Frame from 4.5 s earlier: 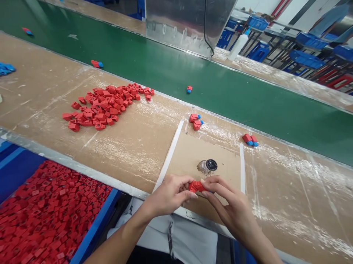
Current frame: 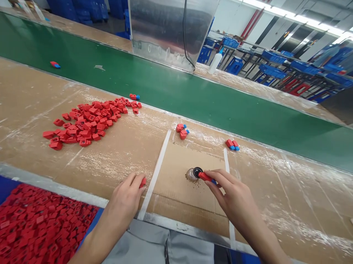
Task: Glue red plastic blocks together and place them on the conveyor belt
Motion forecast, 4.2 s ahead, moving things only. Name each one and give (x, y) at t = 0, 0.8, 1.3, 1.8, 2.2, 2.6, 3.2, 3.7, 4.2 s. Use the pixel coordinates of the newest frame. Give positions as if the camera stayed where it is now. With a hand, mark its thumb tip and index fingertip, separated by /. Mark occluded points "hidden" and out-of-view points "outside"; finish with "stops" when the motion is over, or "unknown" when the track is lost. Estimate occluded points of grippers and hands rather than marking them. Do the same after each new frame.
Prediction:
red plastic piece with blue tip: (206, 177) (201, 178) (207, 174) (209, 171) (208, 171) (202, 172) (203, 170) (189, 191) (185, 196)
small red hollow block: (143, 182) (142, 182) (156, 181) (179, 191) (179, 191) (178, 191) (177, 191) (178, 196) (178, 196)
left hand: (142, 185)/(146, 182) (143, 186)/(146, 182) (158, 187)/(160, 183) (183, 196)/(185, 194) (182, 197)/(184, 194) (182, 198)/(184, 194) (180, 198)/(183, 191) (180, 203)/(184, 197) (181, 203)/(186, 195)
right hand: (209, 179)/(204, 175) (206, 180)/(203, 178) (211, 178)/(206, 173) (212, 174)/(210, 167) (211, 174)/(209, 168) (206, 174)/(204, 171) (209, 174)/(205, 169) (197, 197)/(191, 190) (192, 201)/(187, 194)

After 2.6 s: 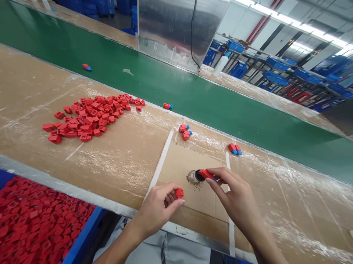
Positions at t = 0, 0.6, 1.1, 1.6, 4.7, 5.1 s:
red plastic piece with blue tip: (207, 175) (209, 173) (195, 195) (190, 199) hidden hidden
red plastic piece with blue tip: (168, 106) (168, 106) (168, 106) (168, 106) (227, 149) (245, 186)
small red hollow block: hidden hidden hidden hidden (158, 167) (182, 189)
left hand: (183, 200)/(186, 196) (182, 200)/(184, 193) (181, 205)/(185, 200) (182, 206)/(188, 198) (161, 171)/(160, 163) (187, 197)/(186, 186)
right hand: (210, 177)/(207, 173) (212, 177)/(209, 171) (200, 201)/(194, 193) (194, 204)/(189, 197) (224, 147)/(221, 148) (250, 186)/(237, 175)

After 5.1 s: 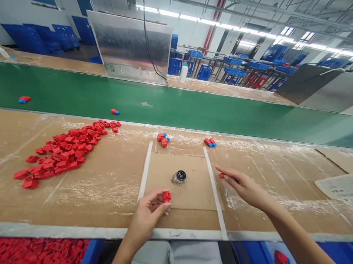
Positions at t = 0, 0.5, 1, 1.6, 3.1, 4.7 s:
red plastic piece with blue tip: (223, 176) (196, 178) (185, 180) (181, 183) (164, 207) hidden
small red hollow block: (167, 197) (165, 201) (165, 203) (165, 204) (166, 205) hidden
left hand: (171, 202)/(171, 193) (168, 208)/(168, 199) (168, 209)/(169, 201) (169, 210)/(170, 202) (169, 211)/(174, 202) (80, 175)/(82, 175)
right hand: (224, 175)/(215, 168) (199, 179)/(192, 174) (190, 181)/(186, 178) (188, 182)/(185, 184) (177, 205)/(173, 201) unknown

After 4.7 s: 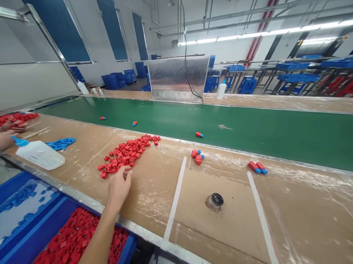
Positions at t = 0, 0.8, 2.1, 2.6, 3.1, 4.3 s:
red plastic piece with blue tip: (199, 135) (199, 135) (271, 221) (228, 198) (213, 198) (199, 205)
small red hollow block: (126, 173) (146, 173) (158, 202) (193, 207) (193, 210) (195, 220)
left hand: (133, 171)/(134, 172) (148, 173)/(143, 178) (160, 203)/(163, 204) (198, 216)/(198, 202) (197, 216)/(198, 205) (200, 231)/(200, 225)

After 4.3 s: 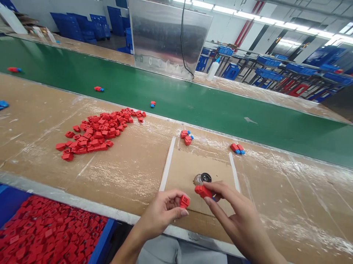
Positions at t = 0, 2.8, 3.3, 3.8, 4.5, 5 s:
red plastic piece with blue tip: (153, 104) (153, 104) (197, 105) (297, 200) (233, 196) (221, 192)
small red hollow block: hidden (112, 154) (112, 156) (187, 192) (194, 202) (195, 204)
left hand: (190, 212)/(189, 206) (111, 156)/(111, 159) (115, 158)/(118, 155) (190, 201)/(189, 185) (200, 211)/(199, 202) (202, 212)/(201, 206)

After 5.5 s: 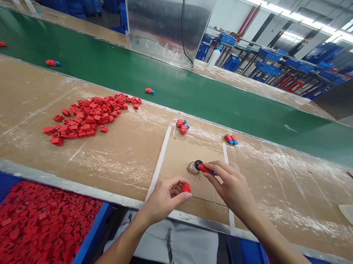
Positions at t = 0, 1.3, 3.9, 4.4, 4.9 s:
red plastic piece with blue tip: (206, 169) (206, 180) hidden hidden hidden
red plastic piece with blue tip: (149, 91) (149, 91) (149, 91) (192, 98) (234, 103)
small red hollow block: (104, 130) (104, 130) (93, 136) hidden hidden
left hand: (192, 195)/(192, 191) (189, 194)/(192, 188) (94, 134)/(89, 139) unknown
right hand: (206, 171)/(203, 168) (207, 184)/(203, 176) unknown

